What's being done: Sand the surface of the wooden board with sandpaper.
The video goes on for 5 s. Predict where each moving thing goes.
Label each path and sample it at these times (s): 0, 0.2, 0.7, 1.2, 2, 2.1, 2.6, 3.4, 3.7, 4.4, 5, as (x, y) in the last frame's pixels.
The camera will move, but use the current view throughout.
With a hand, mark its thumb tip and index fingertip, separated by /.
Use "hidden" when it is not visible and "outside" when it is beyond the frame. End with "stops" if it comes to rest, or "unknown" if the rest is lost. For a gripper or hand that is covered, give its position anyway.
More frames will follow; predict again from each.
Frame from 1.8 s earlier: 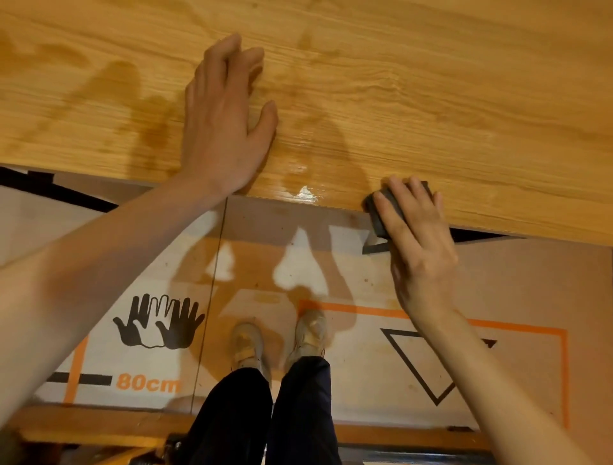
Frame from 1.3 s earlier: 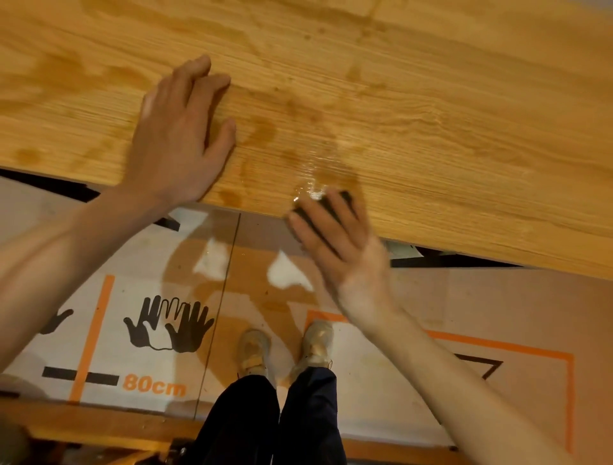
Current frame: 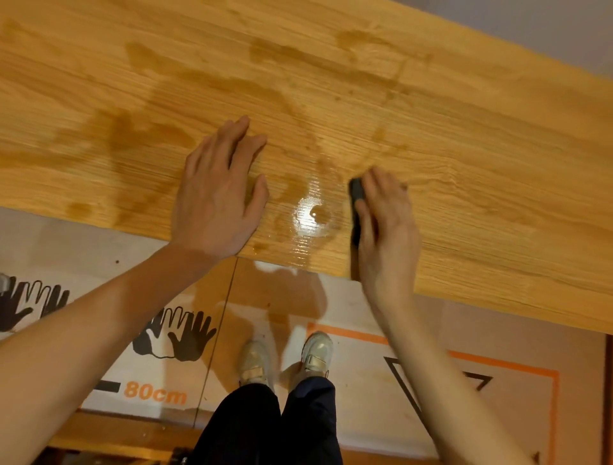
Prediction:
black sanding sponge: (372, 209) (343, 250) (319, 238) (439, 199) (330, 139) (328, 140) (326, 119) (452, 125) (331, 74) (430, 83) (436, 62)
left hand: (258, 173)/(256, 139) (258, 172)/(255, 135) (256, 169)/(257, 134) (256, 173)/(255, 138) (257, 170)/(256, 137) (258, 172)/(255, 138) (257, 176)/(255, 143) (273, 58)/(281, 29) (274, 57)/(281, 27) (275, 57)/(283, 30) (275, 63)/(282, 38)
right hand: (363, 204)/(367, 177) (332, 252)/(327, 221) (307, 232)/(302, 201) (431, 196)/(438, 168) (317, 145)/(321, 102) (318, 151)/(318, 110) (315, 121)/(319, 84) (444, 123)/(455, 102) (316, 82)/(320, 48) (422, 79)/(430, 55) (429, 61)/(440, 36)

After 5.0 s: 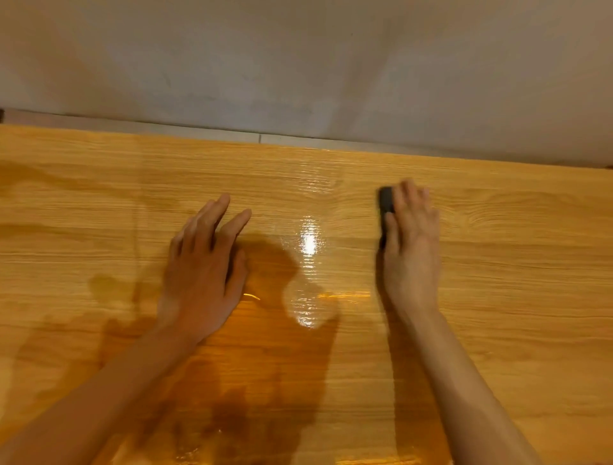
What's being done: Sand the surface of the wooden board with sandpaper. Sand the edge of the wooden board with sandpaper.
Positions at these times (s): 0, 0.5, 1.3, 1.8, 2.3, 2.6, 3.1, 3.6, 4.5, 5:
black sanding sponge: (401, 214) (376, 185) (340, 150) (349, 143) (373, 147) (260, 141) (279, 140) (297, 138) (212, 244) (229, 250)
left hand: (239, 250)/(242, 215) (239, 193)/(229, 160) (237, 192)/(226, 160) (236, 195)/(225, 161) (238, 195)/(226, 162) (236, 197)/(228, 163) (151, 224)/(147, 193) (153, 220)/(150, 191) stops
right hand: (394, 215)/(401, 185) (366, 199)/(371, 162) (327, 170)/(324, 126) (342, 132)/(347, 133) (371, 126)/(373, 149) (250, 123)/(252, 132) (215, 115)/(230, 136) (286, 121)/(291, 143) (195, 261)/(195, 228) (213, 261)/(213, 228)

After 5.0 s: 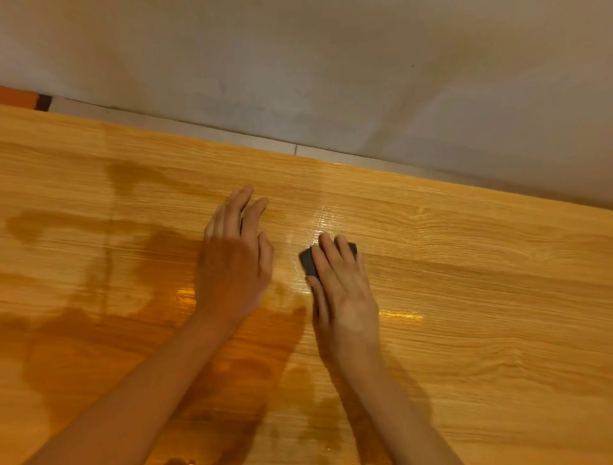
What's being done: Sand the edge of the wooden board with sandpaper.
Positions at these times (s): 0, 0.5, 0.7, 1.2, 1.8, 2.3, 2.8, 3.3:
black sanding sponge: (330, 266) (346, 271) (396, 182) (416, 207) (322, 283) (318, 300) (357, 326) (420, 360)
left hand: (259, 233)/(260, 201) (268, 234)/(259, 200) (266, 235)/(257, 201) (268, 233)/(260, 201) (227, 318)/(214, 272) (226, 317)/(215, 269) stops
right hand: (314, 275)/(316, 243) (329, 276)/(329, 244) (386, 180)/(394, 155) (406, 205)/(415, 181) (299, 284)/(301, 255) (296, 303)/(303, 272) (334, 328)/(338, 300) (402, 360)/(407, 330)

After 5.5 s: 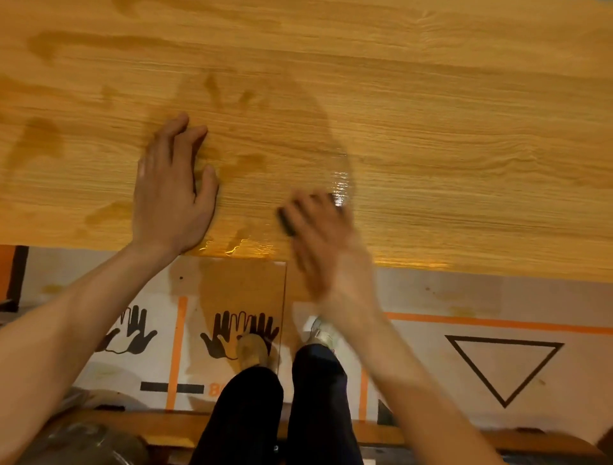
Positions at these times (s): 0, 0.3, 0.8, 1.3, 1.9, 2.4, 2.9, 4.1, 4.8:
black sanding sponge: (310, 221) (422, 231) (374, 252) (337, 253) (253, 247) (257, 249) (250, 246) (259, 153) (221, 203)
left hand: (206, 161)/(195, 127) (207, 161)/(196, 127) (206, 161)/(197, 127) (207, 159)/(196, 124) (137, 158)/(125, 116) stops
right hand: (300, 235)/(284, 200) (408, 227)/(426, 205) (350, 257)/(373, 228) (326, 262)/(326, 236) (242, 254)/(240, 229) (245, 254)/(242, 231) (237, 263)/(236, 221) (242, 157)/(243, 135) (205, 220)/(198, 201)

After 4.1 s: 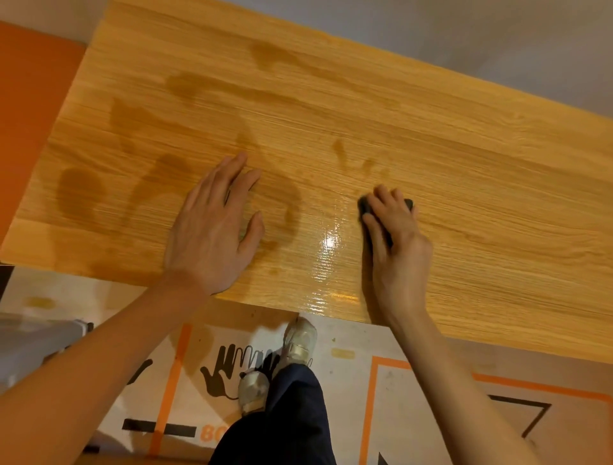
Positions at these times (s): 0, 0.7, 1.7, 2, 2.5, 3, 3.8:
black sanding sponge: (385, 221) (350, 266) (417, 192) (316, 147) (317, 123) (352, 112) (384, 94)
left hand: (257, 209)/(250, 169) (263, 208)/(253, 169) (246, 120)/(242, 88) (249, 118)/(243, 87) (249, 119)/(244, 91) (246, 120)/(245, 91) (248, 72)/(232, 51)
right hand: (367, 221)/(368, 200) (337, 282)/(323, 258) (403, 193)/(404, 169) (296, 143)/(302, 128) (300, 120)/(305, 104) (335, 104)/(345, 89) (372, 98)/(372, 77)

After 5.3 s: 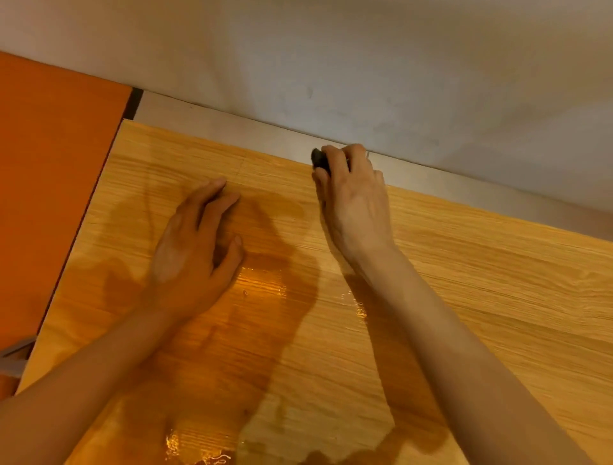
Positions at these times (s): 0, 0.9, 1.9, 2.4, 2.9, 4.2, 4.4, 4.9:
black sanding sponge: (335, 165) hidden (307, 217) (276, 208) (264, 191) (356, 288) (240, 280) (252, 331)
left hand: (239, 234)/(231, 194) (238, 234)/(233, 194) (180, 240)/(181, 201) (178, 239)/(181, 203) (177, 238)/(181, 202) (149, 310)/(149, 261) (147, 304)/(148, 258) (148, 305)/(147, 258)
right hand: (321, 165)/(328, 151) (332, 144)/(343, 166) (291, 228)/(294, 194) (259, 208)/(265, 176) (244, 195)/(250, 161) (340, 284)/(358, 253) (215, 283)/(233, 251) (229, 325)/(248, 295)

